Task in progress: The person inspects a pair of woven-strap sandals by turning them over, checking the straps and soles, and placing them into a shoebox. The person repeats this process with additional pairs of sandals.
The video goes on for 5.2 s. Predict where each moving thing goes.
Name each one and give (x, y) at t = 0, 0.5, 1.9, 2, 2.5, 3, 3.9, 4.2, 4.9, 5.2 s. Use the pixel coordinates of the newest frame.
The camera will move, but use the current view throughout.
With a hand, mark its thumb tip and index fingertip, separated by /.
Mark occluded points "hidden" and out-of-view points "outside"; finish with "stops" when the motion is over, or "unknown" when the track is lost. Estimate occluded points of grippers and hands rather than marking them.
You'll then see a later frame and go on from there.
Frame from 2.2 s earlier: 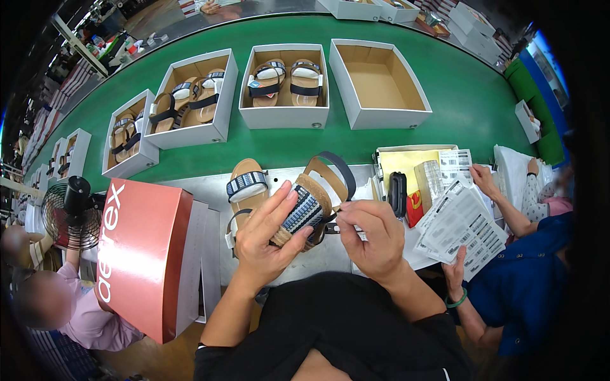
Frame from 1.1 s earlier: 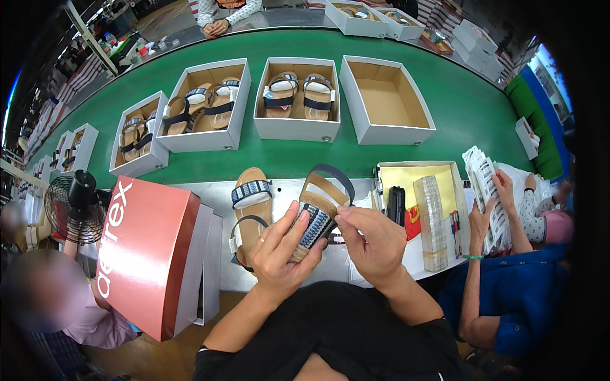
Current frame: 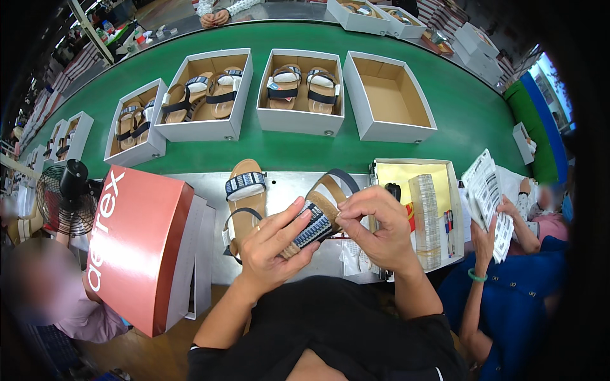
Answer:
woven-strap wedge sandal (left foot): (246, 202) (246, 202) (243, 217) (263, 215) (392, 76) (383, 98) (267, 3) (201, 23) stops
woven-strap wedge sandal (right foot): (319, 212) (321, 217) (279, 203) (300, 207) (419, 84) (406, 103) outside (226, 20) stops
open white shoebox: (389, 97) (389, 97) (389, 97) (389, 97) (389, 97) (389, 100) (281, 10) (233, 29) (240, 7) (240, 7)
woven-strap wedge sandal with tag (left foot): (283, 88) (283, 88) (283, 88) (283, 88) (283, 88) (283, 88) (283, 88) (283, 88) (275, 54) (225, 153)
woven-strap wedge sandal (right foot): (321, 90) (321, 90) (321, 90) (321, 90) (321, 90) (321, 90) (321, 90) (321, 90) (319, 61) (272, 137)
left hand: (311, 243)/(306, 211) (312, 247)/(315, 215) (263, 293)/(259, 283) (267, 285)/(264, 275) (287, 247)/(283, 239) (282, 249)/(278, 242) (282, 247)/(278, 241) (283, 254)/(278, 247) (269, 229)/(268, 220) (246, 221)/(238, 196)
right hand: (340, 221)/(343, 212) (345, 231)/(339, 221) (264, 220)/(278, 219) (288, 194)/(301, 196) (409, 66)/(417, 74) (404, 118)/(405, 122) (290, 9)/(289, 14) (254, 24)/(264, 29) (304, 39)/(305, 39) (259, 147)/(253, 125)

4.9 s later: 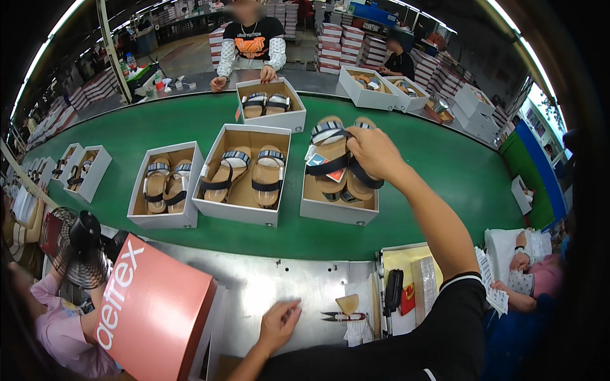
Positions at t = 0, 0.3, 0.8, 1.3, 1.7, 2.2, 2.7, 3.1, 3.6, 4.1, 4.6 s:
woven-strap wedge sandal with tag (left foot): (329, 157) (281, 254) (268, 298) (265, 295) (253, 286) (240, 288) (256, 296) (265, 297) (271, 306) (277, 317) (262, 308)
woven-strap wedge sandal (right foot): (362, 164) (321, 240) (303, 294) (302, 292) (307, 289) (329, 288) (335, 288) (323, 290) (330, 299) (355, 304) (354, 306)
left hand: (299, 312)/(298, 303) (283, 306)/(275, 283) (275, 329)/(257, 307) (268, 324)/(264, 311) (265, 326)/(242, 306) (258, 335)/(237, 317) (266, 338)/(253, 320) (240, 340)/(264, 316) (234, 330)/(282, 320) (213, 334)/(257, 320) (231, 324)/(243, 301)
right hand: (350, 140)/(349, 137) (310, 250)/(305, 228) (340, 322)/(341, 286) (309, 319)/(318, 289) (315, 321)/(330, 285) (344, 328)/(345, 309) (344, 325)/(358, 304) (358, 316)/(331, 307) (360, 313)/(317, 313) (381, 322)/(344, 310) (390, 297)/(356, 289)

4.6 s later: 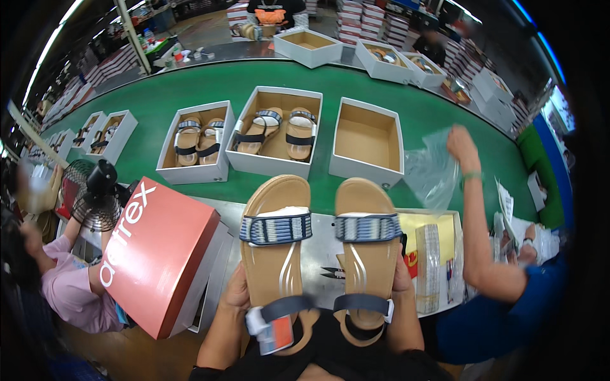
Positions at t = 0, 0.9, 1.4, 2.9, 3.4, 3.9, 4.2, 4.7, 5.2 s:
woven-strap wedge sandal with tag (left foot): (276, 255) (257, 201) (285, 216) (255, 234) (249, 256) (236, 271) (241, 264) (248, 244) (252, 235)
woven-strap wedge sandal (right foot): (367, 255) (422, 217) (353, 211) (296, 236) stops
left hand: (245, 266)/(258, 249) (281, 227)/(231, 200) (256, 222)/(277, 207) (261, 252)/(235, 223) (261, 275)/(233, 243) (236, 272)/(224, 241) (247, 276)/(227, 242) (250, 265)/(227, 236) (252, 255)/(231, 225)
right hand: (403, 249)/(370, 240) (399, 242)/(419, 222) (380, 227)/(357, 211) (273, 246)/(268, 231) (254, 253)/(254, 251) (247, 268)/(245, 249) (253, 258)/(252, 251) (309, 232)/(304, 225) (340, 294)/(344, 289)

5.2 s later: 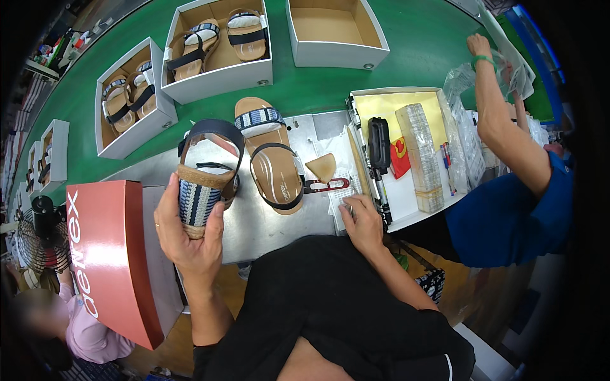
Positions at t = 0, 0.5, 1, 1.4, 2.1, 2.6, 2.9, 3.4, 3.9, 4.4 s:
woven-strap wedge sandal with tag (left foot): (207, 178) (204, 179) (200, 180) (189, 195) (195, 197) (200, 198) (196, 197) (189, 204) (195, 208) (176, 204)
right hand: (342, 208)/(346, 201) (339, 202)/(345, 195) (337, 199)/(341, 198) (315, 171)/(310, 163) (339, 203)/(342, 196) (340, 198)/(344, 197) (342, 197)/(345, 196) (315, 201)/(318, 197) (237, 202)/(242, 191) (291, 192)/(294, 178)

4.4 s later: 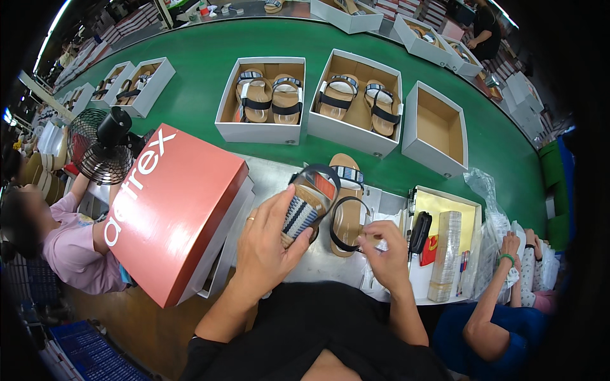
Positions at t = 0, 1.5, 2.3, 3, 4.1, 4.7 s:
woven-strap wedge sandal with tag (left foot): (306, 204) (301, 187) stops
woven-strap wedge sandal (right foot): (347, 204) (342, 242) (348, 220) (364, 217) (348, 239) (304, 188)
left hand: (308, 231)/(291, 187) (341, 247)/(331, 206) (352, 247)/(338, 207) (317, 220)/(318, 205) (313, 207)/(309, 181) (243, 177)/(234, 137)
right hand: (359, 239)/(366, 230) (366, 220)/(361, 214) (364, 217)/(366, 202) (392, 214)/(399, 191) (389, 214)/(388, 193) (352, 237)/(373, 200)

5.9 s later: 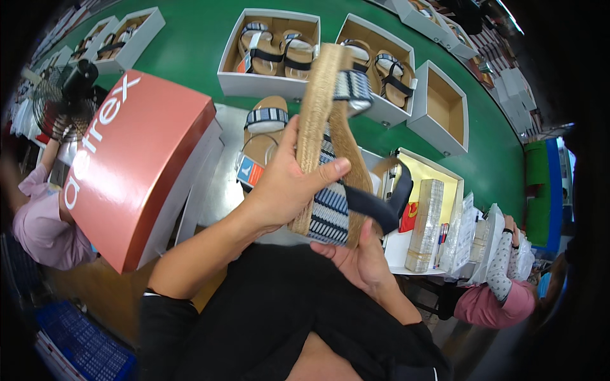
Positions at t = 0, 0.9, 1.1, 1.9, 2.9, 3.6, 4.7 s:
woven-strap wedge sandal (right foot): (334, 152) (304, 129) (301, 135) (290, 145) (301, 115) (302, 113) (455, 106)
left hand: (349, 167)/(319, 118) (314, 163)/(261, 111) (308, 163)/(259, 112) (298, 170)/(266, 124) (310, 142)/(264, 98) (314, 152)/(256, 96) (309, 204)/(298, 150)
right hand: (367, 221)/(325, 203) (357, 199)/(345, 195) (364, 202)/(347, 194) (352, 247)/(357, 244) (362, 224)/(371, 224) (359, 216)/(362, 207) (458, 142)/(464, 145)

